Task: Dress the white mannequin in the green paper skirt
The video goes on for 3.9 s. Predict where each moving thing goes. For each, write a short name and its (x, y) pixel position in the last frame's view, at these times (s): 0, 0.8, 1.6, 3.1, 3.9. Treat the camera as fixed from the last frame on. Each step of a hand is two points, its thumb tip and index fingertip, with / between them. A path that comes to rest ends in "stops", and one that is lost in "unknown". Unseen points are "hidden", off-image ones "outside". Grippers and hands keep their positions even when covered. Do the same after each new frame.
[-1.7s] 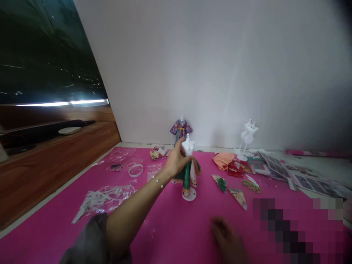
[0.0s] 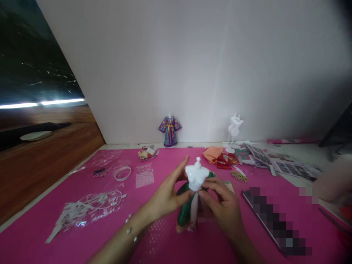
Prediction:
white mannequin: (196, 179) (188, 185) (172, 209) (168, 221) (170, 223)
green paper skirt: (186, 208) (195, 228) (180, 244) (187, 241) (186, 246)
left hand: (193, 192)/(188, 155) (193, 198)/(186, 173) (177, 220)/(169, 199) (173, 230)/(175, 220) (175, 231)/(176, 221)
right hand: (201, 191)/(200, 188) (202, 189)/(197, 186) (189, 248)/(183, 236) (198, 204)/(195, 203) (201, 234)/(193, 230)

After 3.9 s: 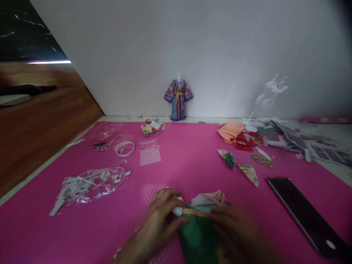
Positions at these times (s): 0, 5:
white mannequin: (179, 208) (157, 217)
green paper skirt: (199, 237) (178, 239)
clear plastic bag with white paper strips: (91, 186) (127, 211)
left hand: (185, 218)/(187, 207) (95, 232)/(111, 211)
right hand: (217, 225)/(208, 219) (186, 214)/(180, 215)

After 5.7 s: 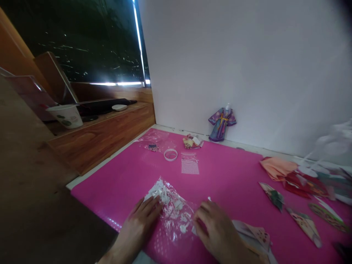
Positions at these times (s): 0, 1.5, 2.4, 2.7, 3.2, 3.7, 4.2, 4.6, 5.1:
left hand: (153, 216)/(165, 206) (153, 222)/(164, 203) (178, 216)/(181, 219) (177, 218)/(180, 220) (181, 222)/(184, 224) (177, 218)/(180, 220) (180, 221)/(182, 221) (181, 220)/(184, 222) (184, 227)/(188, 228)
right hand: (199, 218)/(198, 225) (194, 213)/(193, 221) (196, 218)/(189, 224) (195, 221)/(195, 228) (193, 218)/(192, 221) (200, 223)/(197, 231) (197, 225)/(194, 235) (196, 229)/(196, 232) (202, 228)/(201, 235)

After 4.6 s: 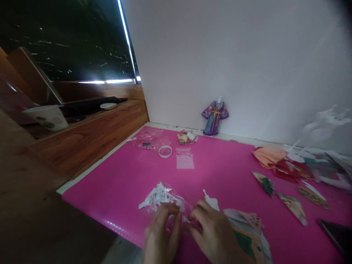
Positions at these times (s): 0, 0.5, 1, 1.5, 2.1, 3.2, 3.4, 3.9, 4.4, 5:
left hand: (176, 214)/(179, 216) (179, 221)/(183, 221) (182, 225)/(185, 226) (182, 229)/(185, 230) (176, 230)/(178, 231) (190, 248)/(190, 251) (185, 247)/(188, 251) (181, 242)/(184, 242) (178, 239)/(182, 242) (178, 243)/(186, 244)
right hand: (192, 222)/(192, 224) (198, 220)/(196, 227) (199, 222)/(197, 228) (198, 219)/(198, 225) (197, 227)/(196, 232) (195, 228)/(195, 232) (195, 229)/(195, 232) (194, 231)/(196, 235) (197, 235)/(195, 236) (196, 240)/(191, 247)

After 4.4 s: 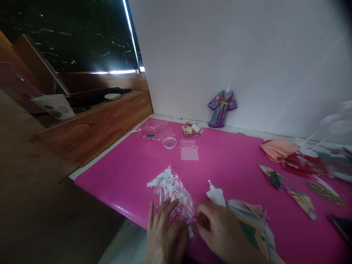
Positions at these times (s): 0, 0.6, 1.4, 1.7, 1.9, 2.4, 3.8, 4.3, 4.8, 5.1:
left hand: (182, 224)/(186, 227) (182, 227)/(189, 229) (177, 216)/(181, 220) (183, 216)/(186, 221) (185, 217)/(188, 223) (179, 211)/(182, 217) (182, 206)/(183, 213) (183, 208)/(184, 215) (184, 211)/(186, 217) (186, 214)/(187, 220)
right hand: (201, 221)/(198, 223) (199, 226)/(194, 232) (199, 218)/(193, 221) (196, 214)/(194, 215) (200, 213)/(197, 220) (201, 215)/(199, 222) (202, 215)/(198, 226) (203, 215)/(201, 228) (207, 213)/(200, 220) (203, 213)/(202, 219)

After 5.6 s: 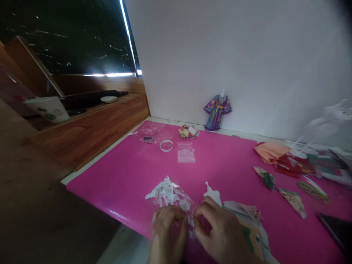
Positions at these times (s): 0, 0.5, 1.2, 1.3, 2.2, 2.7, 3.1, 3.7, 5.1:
left hand: (182, 218)/(184, 224) (179, 214)/(181, 218) (180, 218)/(182, 222) (180, 219)/(182, 223) (179, 241)/(186, 239) (177, 241)/(185, 237) (179, 239)/(185, 234) (179, 232)/(183, 224) (177, 228)/(182, 218)
right hand: (202, 218)/(199, 224) (203, 215)/(202, 223) (199, 224)/(198, 232) (198, 226)/(196, 233) (195, 230)/(191, 232) (199, 228)/(196, 231) (199, 224)/(197, 232) (196, 221)/(197, 228) (202, 225)/(188, 216)

